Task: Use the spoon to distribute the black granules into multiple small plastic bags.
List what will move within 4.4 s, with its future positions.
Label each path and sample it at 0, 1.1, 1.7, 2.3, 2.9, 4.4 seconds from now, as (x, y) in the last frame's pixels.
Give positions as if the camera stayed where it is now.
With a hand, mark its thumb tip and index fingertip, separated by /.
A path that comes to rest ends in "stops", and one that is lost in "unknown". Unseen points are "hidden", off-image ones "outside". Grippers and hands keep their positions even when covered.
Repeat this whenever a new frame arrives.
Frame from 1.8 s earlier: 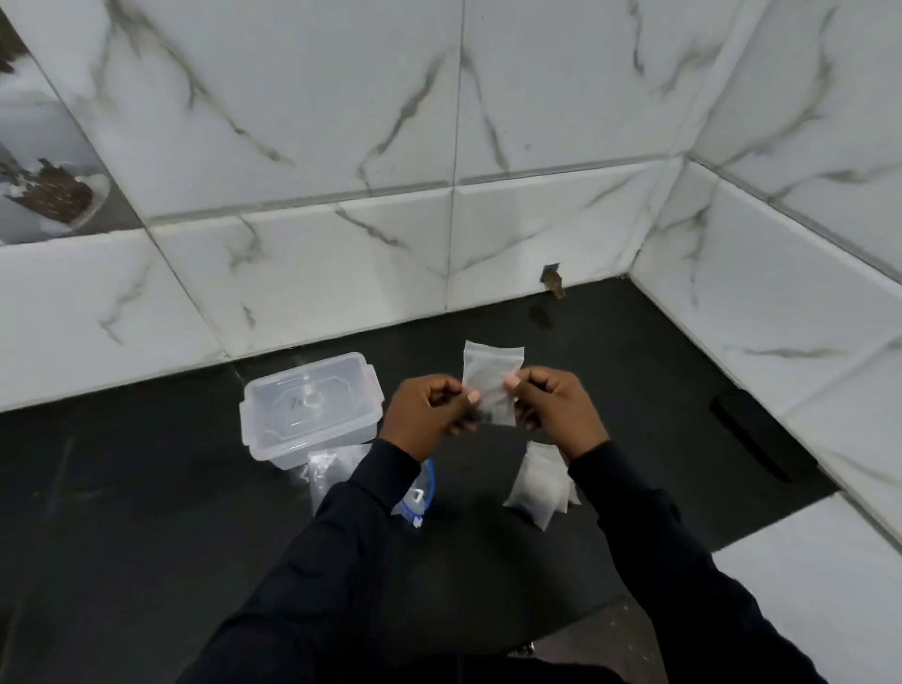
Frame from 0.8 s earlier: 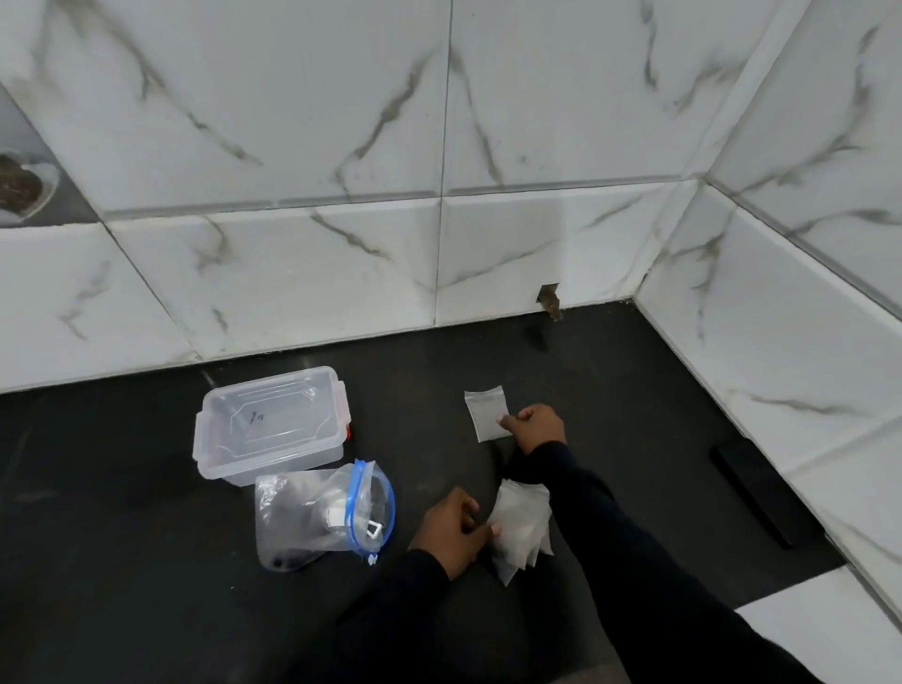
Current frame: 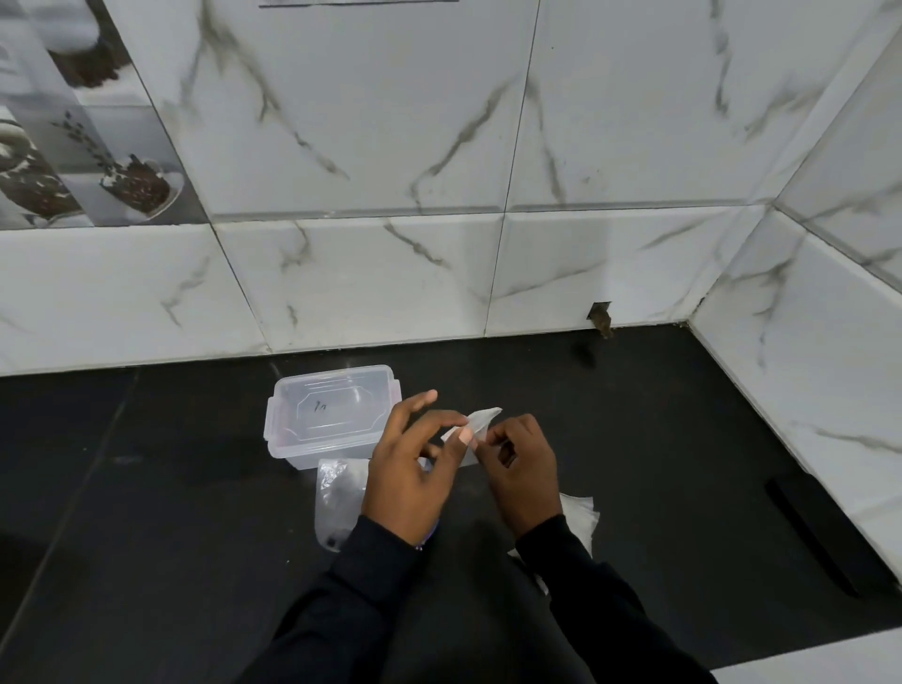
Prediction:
small clear plastic bag: (474, 429) (332, 470) (331, 598) (315, 563) (326, 487) (337, 542)
large clear bag with blue zipper: (347, 503) (347, 503) (379, 499) (364, 488) (365, 474) (353, 508)
small white plastic spoon: hidden hidden (395, 503) (389, 496) hidden (458, 478)
left hand: (466, 432)/(468, 426) (318, 463)/(342, 447) (328, 584)/(345, 573) (294, 550)/(314, 540) (303, 475)/(320, 464) (321, 548)/(338, 529)
right hand: (475, 444)/(490, 452) (375, 478)/(357, 451) (400, 512)/(417, 483) (411, 508)/(407, 513) (413, 508)/(406, 523) (472, 479)/(476, 492)

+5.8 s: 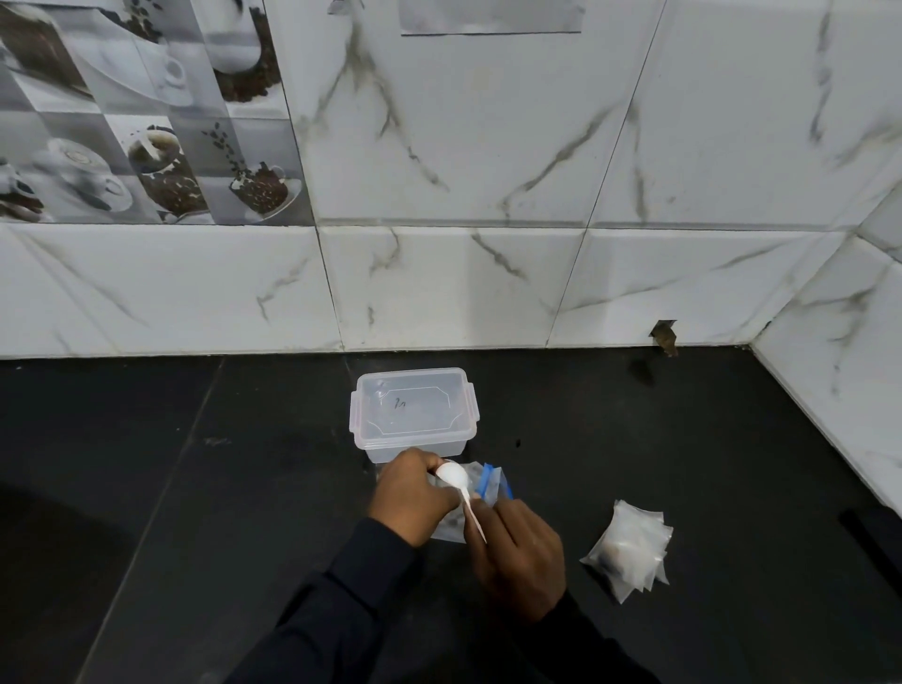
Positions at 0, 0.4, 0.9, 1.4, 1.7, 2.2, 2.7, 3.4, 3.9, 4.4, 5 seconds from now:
small clear plastic bag: (448, 516) (432, 514) (414, 577) (417, 531) (425, 507) (417, 523) (428, 569) (450, 512) (438, 520) (416, 528) (410, 540)
large clear bag with blue zipper: (467, 496) (467, 496) (444, 498) (445, 479) (454, 478) (451, 471) (440, 484) (465, 471) (457, 479) (453, 472) (463, 490)
small white plastic spoon: (464, 495) (525, 449) (487, 510) (488, 488) (482, 506) (484, 488) (473, 502) hidden hidden (475, 483) (511, 476)
left hand: (452, 493)/(447, 466) (418, 512)/(426, 490) (406, 571)/(425, 547) (383, 535)/(404, 513) (394, 514)/(414, 483) (385, 531)/(408, 502) (399, 571)/(420, 551) (419, 519)/(441, 492) (407, 526)/(429, 498) (389, 529)/(407, 511) (391, 547)/(407, 532)
right hand: (472, 511)/(474, 503) (531, 462)/(525, 467) (488, 512)/(489, 508) (501, 502)/(499, 512) (511, 505)/(506, 520) (497, 494)/(499, 500) (498, 500)/(497, 512) (495, 501)/(496, 511) (499, 491)/(503, 500) (493, 494)/(485, 504) (513, 488)/(524, 500)

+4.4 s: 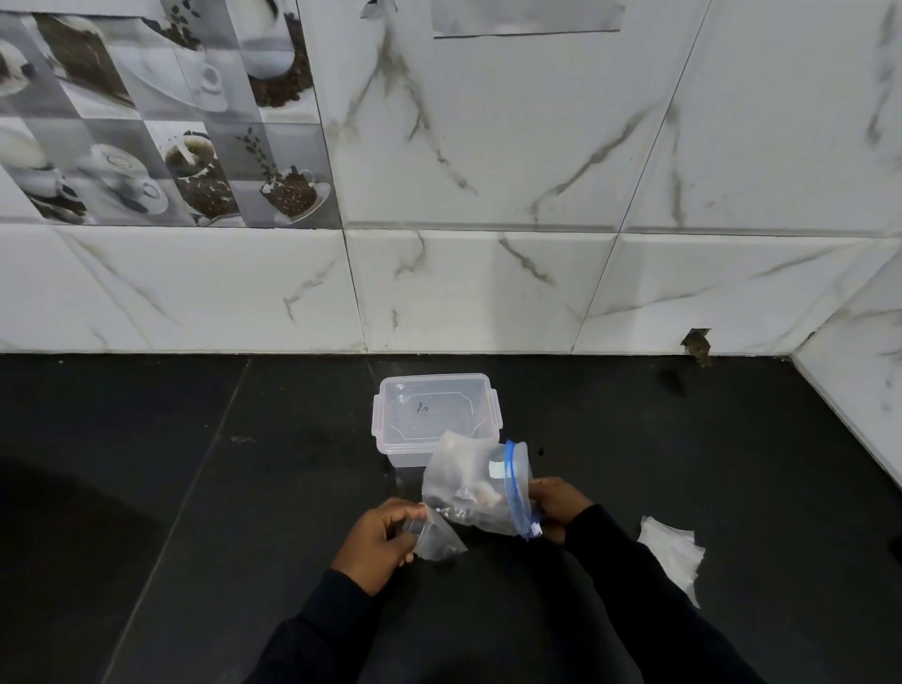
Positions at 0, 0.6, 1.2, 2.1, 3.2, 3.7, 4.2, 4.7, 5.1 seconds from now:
small clear plastic bag: (437, 537) (431, 549) (473, 502) (478, 491) (467, 585) (425, 545) (459, 374) (503, 329) (622, 411)
large clear bag with blue zipper: (478, 485) (490, 508) (490, 508) (490, 508) (473, 507) stops
small white plastic spoon: (498, 494) (535, 488) (553, 436) (512, 470) (482, 505) stops
left hand: (409, 537)/(428, 519) (411, 555)/(428, 541) (473, 483)/(488, 471) (468, 486)/(479, 467) (431, 576)/(455, 554) (408, 523)/(428, 516) (454, 339)/(449, 313) (487, 301)/(488, 313) (598, 399)/(589, 418)
right hand: (516, 505)/(507, 515) (537, 500)/(548, 514) (562, 441)/(563, 444) (521, 477)/(525, 478) (513, 489)/(516, 500) (510, 474)/(500, 459) (476, 362)/(483, 360) (521, 298)/(518, 314) (643, 397)/(638, 411)

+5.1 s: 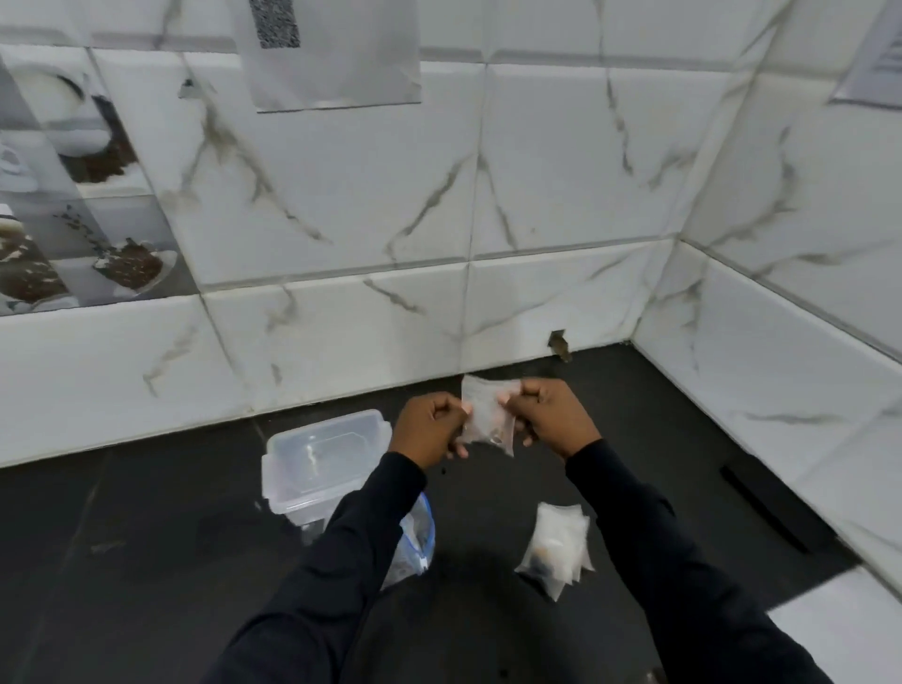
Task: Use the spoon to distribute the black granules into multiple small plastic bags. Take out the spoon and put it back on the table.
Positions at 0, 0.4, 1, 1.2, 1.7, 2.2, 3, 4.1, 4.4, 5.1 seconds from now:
small clear plastic bag: (489, 413) (560, 544) (552, 516) (546, 520) stops
large clear bag with blue zipper: (406, 540) (406, 540) (406, 540) (402, 531) (381, 557) (379, 559) (379, 557) (373, 572) (376, 565) (381, 557)
small white plastic spoon: (386, 541) (386, 541) (386, 541) (384, 545) (378, 555) (371, 568) hidden (358, 531) (362, 496) (470, 437)
left hand: (467, 407)/(463, 426) (532, 549)/(532, 560) (502, 497)/(491, 501) (394, 483)/(377, 472) (348, 486)/(319, 463) (323, 562)/(328, 555) (341, 554)/(364, 513) (349, 542)/(360, 508) stops
right hand: (502, 396)/(502, 410) (567, 550)/(576, 565) (553, 509)/(560, 499) (439, 524)/(440, 548) (392, 528)/(390, 529) (402, 510)/(393, 500) (350, 550)/(353, 538) (369, 537)/(360, 517) (384, 498)/(383, 486) (484, 453)/(484, 453)

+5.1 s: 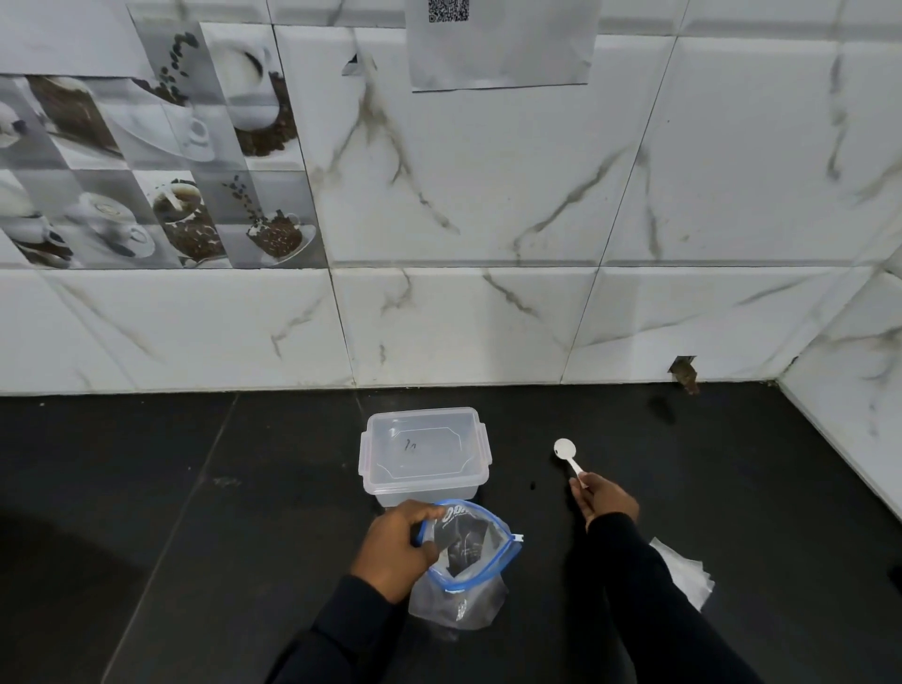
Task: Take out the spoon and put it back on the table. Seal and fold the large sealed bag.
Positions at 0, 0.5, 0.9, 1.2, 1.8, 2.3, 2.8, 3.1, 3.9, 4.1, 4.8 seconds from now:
large clear bag with blue zipper: (462, 567) (459, 565) (445, 561) (450, 551) (438, 561) (439, 557) (434, 521) (429, 501) (440, 500) (431, 486) (440, 511)
left hand: (431, 549)/(448, 513) (429, 545)/(443, 513) (430, 532)/(441, 510) (395, 522)/(422, 507) (378, 514)/(400, 514) (414, 526)/(390, 517) (392, 480)/(423, 464) (392, 473)/(406, 451) (409, 503)/(406, 469) (402, 492)/(401, 470) (406, 484)/(385, 473)
right hand: (580, 479)/(581, 480) (563, 467)/(568, 482) (482, 538)/(493, 532) (498, 504)/(503, 514) (479, 532)/(461, 546) (478, 478)/(517, 503) (507, 449)/(503, 430) (460, 556)/(467, 552) (492, 480)/(484, 457) (486, 483)/(498, 466) (498, 469)/(495, 457)

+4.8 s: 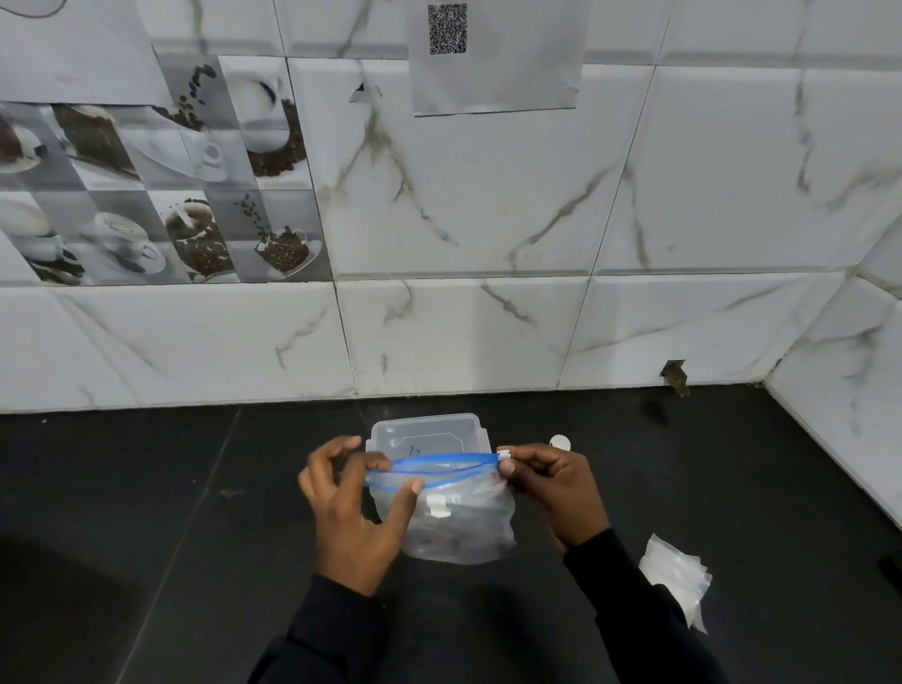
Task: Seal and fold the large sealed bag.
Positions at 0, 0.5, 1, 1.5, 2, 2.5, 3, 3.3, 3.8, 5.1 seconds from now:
large clear bag with blue zipper: (450, 508) (467, 564) (465, 557) (452, 548) (452, 553) (456, 537) (459, 568) (490, 541) (489, 543) (454, 544)
left hand: (418, 482)/(397, 472) (497, 482)/(486, 487) (464, 484)/(470, 487) (461, 480)/(460, 485) (439, 496)/(456, 495) (474, 479)/(475, 484) (455, 494)/(450, 505) (404, 498)/(402, 510) (443, 537)/(427, 513) (410, 548)/(415, 527)
right hand: (503, 467)/(500, 456) (485, 487)/(485, 492) (495, 488)/(487, 491) (479, 482)/(475, 481) (482, 483)/(475, 492) (484, 477)/(480, 484) (507, 475)/(501, 486) (552, 463)/(544, 472) (543, 451)/(538, 463) (503, 531)/(497, 514)

